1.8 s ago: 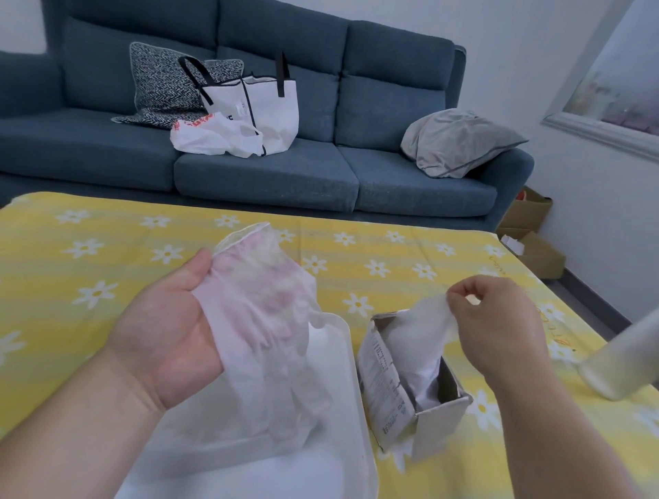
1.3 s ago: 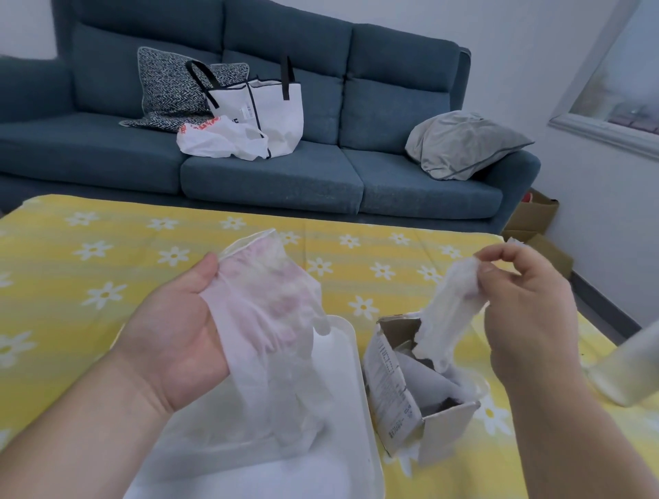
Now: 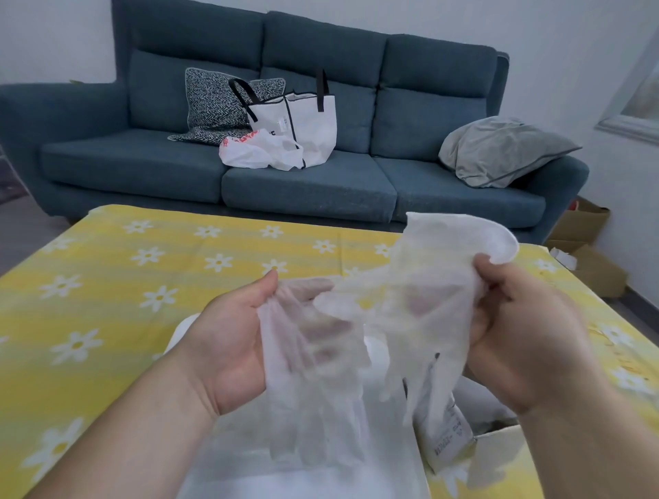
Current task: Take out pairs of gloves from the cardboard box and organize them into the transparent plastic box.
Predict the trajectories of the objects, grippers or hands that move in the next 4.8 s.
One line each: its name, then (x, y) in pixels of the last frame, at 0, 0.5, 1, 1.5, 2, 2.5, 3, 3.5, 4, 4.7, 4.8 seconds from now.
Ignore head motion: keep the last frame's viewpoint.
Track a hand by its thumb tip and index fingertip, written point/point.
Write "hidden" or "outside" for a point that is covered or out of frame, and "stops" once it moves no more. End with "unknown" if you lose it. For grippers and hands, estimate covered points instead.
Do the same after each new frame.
translucent white disposable glove: (314, 362) (312, 355) (283, 320) (322, 373) (321, 372) (322, 361) (327, 367) (290, 327) (268, 396) hidden hidden
translucent white disposable glove: (427, 293) (422, 342) (431, 326) (342, 367) (338, 370) (337, 353) (338, 363) (304, 317) (276, 391) (277, 400) (277, 400)
left hand: (278, 272)/(332, 290) (279, 268)/(336, 281) (226, 245)/(291, 245) (306, 262)/(365, 296) (327, 297)/(360, 305) (343, 302)/(352, 274) (342, 333)/(334, 264) (249, 336)/(263, 328) (222, 349)/(215, 316) (253, 423)/(260, 390) (258, 427)/(261, 391)
right hand: (475, 258)/(443, 268) (458, 273)/(421, 272) (467, 273)/(461, 302) (341, 312)/(337, 341) (368, 314)/(382, 310) (386, 288)/(385, 274) (346, 305)/(353, 312) (356, 279)/(358, 278) (349, 369)/(363, 351) (275, 425)/(284, 380) (278, 424)/(284, 383)

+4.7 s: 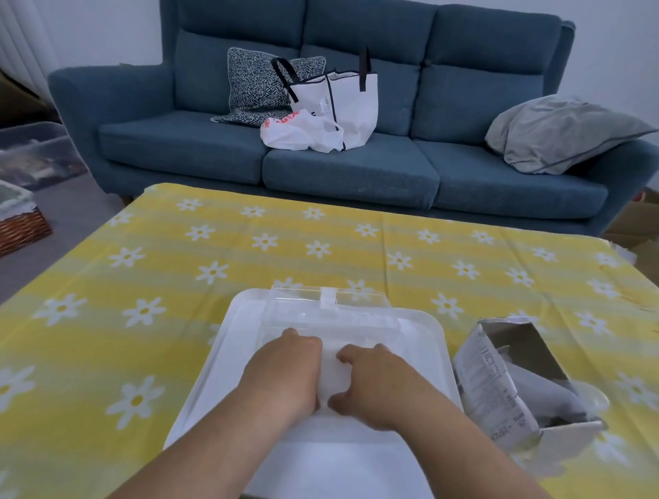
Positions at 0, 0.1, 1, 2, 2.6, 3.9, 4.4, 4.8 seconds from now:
translucent white disposable glove: (329, 376) (330, 376) (348, 376) hidden hidden hidden hidden hidden
translucent white disposable glove: hidden hidden hidden (545, 350) (481, 339) (456, 372) (450, 383) (458, 373)
left hand: (308, 394)/(313, 364) (313, 398)/(313, 366) (325, 346)/(330, 339) (499, 298)/(499, 351) (394, 306)/(445, 251) (391, 272)/(385, 251) (448, 312)/(449, 324) (470, 351)/(478, 331)
right hand: (331, 398)/(336, 357) (333, 398)/(335, 360) (468, 317)/(453, 323) (604, 301)/(603, 314) (505, 326)/(494, 278) (489, 302)/(460, 318) (501, 297)/(464, 314) (511, 299)/(462, 304)

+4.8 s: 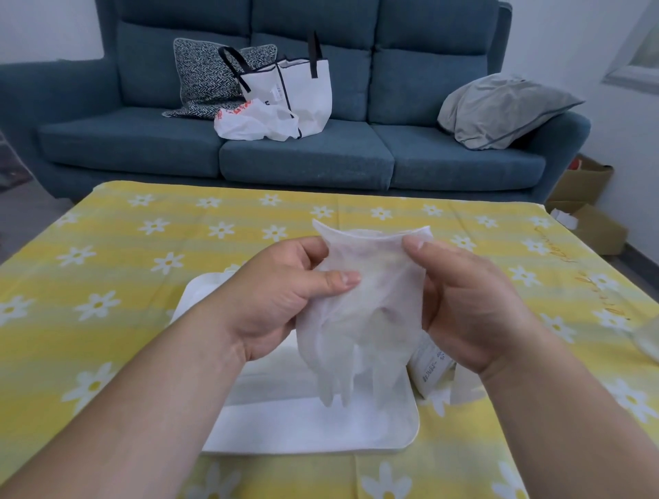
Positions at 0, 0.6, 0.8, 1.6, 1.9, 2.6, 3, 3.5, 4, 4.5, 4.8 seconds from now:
translucent white disposable glove: (362, 309) (356, 299) (361, 303) (358, 324) (349, 304) (343, 297) (341, 307) (318, 301) (315, 308) (324, 315) (336, 330)
translucent white disposable glove: hidden hidden hidden hidden hidden (470, 257) (391, 278) (375, 270) (373, 281) (394, 294) (360, 314)
left hand: (367, 287)/(373, 269) (355, 250)/(345, 256) (348, 242)/(356, 249) (346, 262)/(381, 266) (329, 243)/(367, 239) (315, 236)/(350, 236) (322, 233)/(366, 251) (336, 241)/(347, 226) (338, 250)/(341, 239) (322, 241)/(343, 249) (343, 246)/(375, 259)
right hand: (403, 242)/(370, 253) (395, 261)/(373, 252) (400, 240)/(380, 249) (446, 250)/(430, 248) (446, 287)/(472, 318) (492, 255)/(483, 233) (414, 257)/(415, 264) (399, 289)/(403, 271) (384, 270)/(367, 261) (393, 256)/(371, 253) (364, 259)/(351, 259)

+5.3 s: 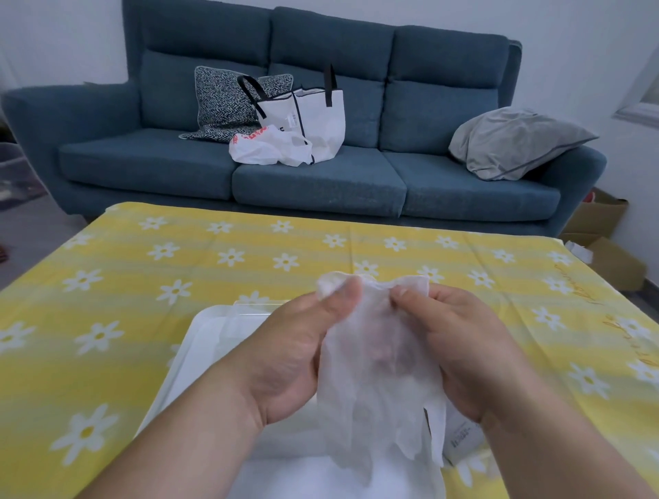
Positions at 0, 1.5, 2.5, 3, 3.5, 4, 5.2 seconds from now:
translucent white disposable glove: (366, 376) (276, 382) hidden hidden hidden hidden hidden
translucent white disposable glove: (383, 368) (282, 379) (286, 384) (290, 392) (313, 389) hidden hidden
left hand: (364, 278)/(402, 296) (240, 336)/(227, 316) (259, 382)/(280, 346) (255, 409)/(273, 371) (299, 361)/(292, 336) (410, 365)/(414, 359) (434, 354)/(434, 346)
right hand: (389, 291)/(374, 318) (355, 356)/(372, 352) (311, 372)/(297, 353) (316, 378)/(281, 365) (458, 318)/(456, 341) (436, 339)/(467, 384) (508, 308)/(502, 279)

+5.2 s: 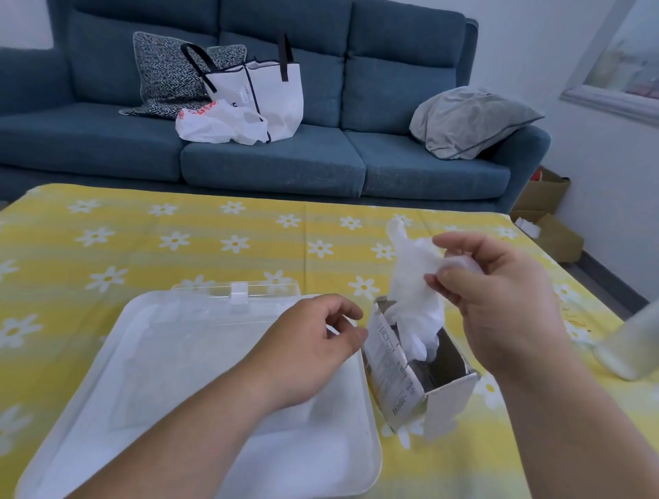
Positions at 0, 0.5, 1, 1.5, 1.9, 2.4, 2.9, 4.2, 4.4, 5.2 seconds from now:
translucent white disposable glove: (414, 288) (358, 310) (341, 270) (339, 340) (332, 278) (305, 318) (310, 323) (285, 316) (273, 301) (271, 292)
translucent white disposable glove: (422, 307) (379, 324) (381, 307) (377, 318) (441, 284) (415, 351) (415, 351) (415, 351) (415, 351) (404, 301)
left hand: (366, 325)/(368, 317) (363, 303)/(369, 291) (319, 260)/(336, 264) (353, 286)/(364, 301) (311, 241)/(319, 237) (316, 257)/(309, 288) (270, 236)/(288, 229) (258, 250)/(287, 252) (250, 239)/(281, 236) (250, 248)/(280, 247)
right hand: (437, 275)/(430, 246) (411, 304)/(390, 264) (386, 291)/(379, 301) (370, 286)/(360, 316) (466, 271)/(468, 289) (375, 292)/(383, 272) (346, 250)/(307, 257) (413, 273)/(408, 248) (430, 302)/(423, 312) (413, 235)/(376, 239)

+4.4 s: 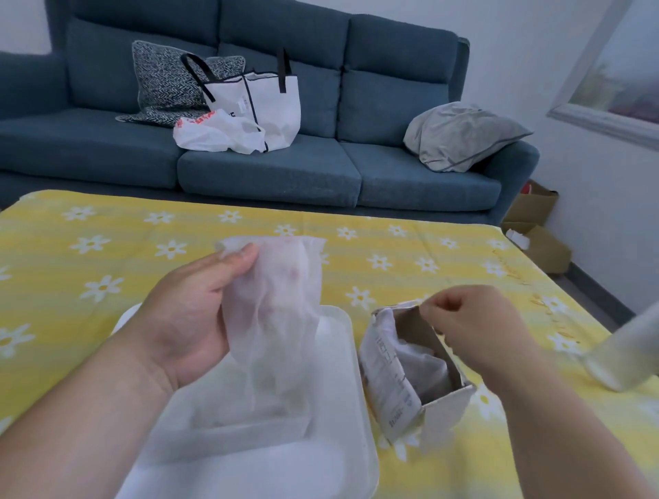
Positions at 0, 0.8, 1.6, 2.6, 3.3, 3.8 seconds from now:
translucent white disposable glove: (275, 314) (273, 305) (261, 342) (261, 345) (270, 362) (296, 358)
translucent white disposable glove: (415, 362) (406, 317) (305, 304) (305, 311) (269, 334) (294, 354)
left hand: (255, 253)/(284, 249) (253, 261)/(282, 260) (284, 280)/(297, 277) (287, 292)/(301, 280) (278, 276)/(303, 283) (286, 268)/(317, 280)
right hand: (427, 315)/(421, 325) (413, 251)/(377, 254) (351, 290)/(352, 264) (346, 284)/(324, 273) (332, 291)/(302, 265) (327, 289)/(301, 289)

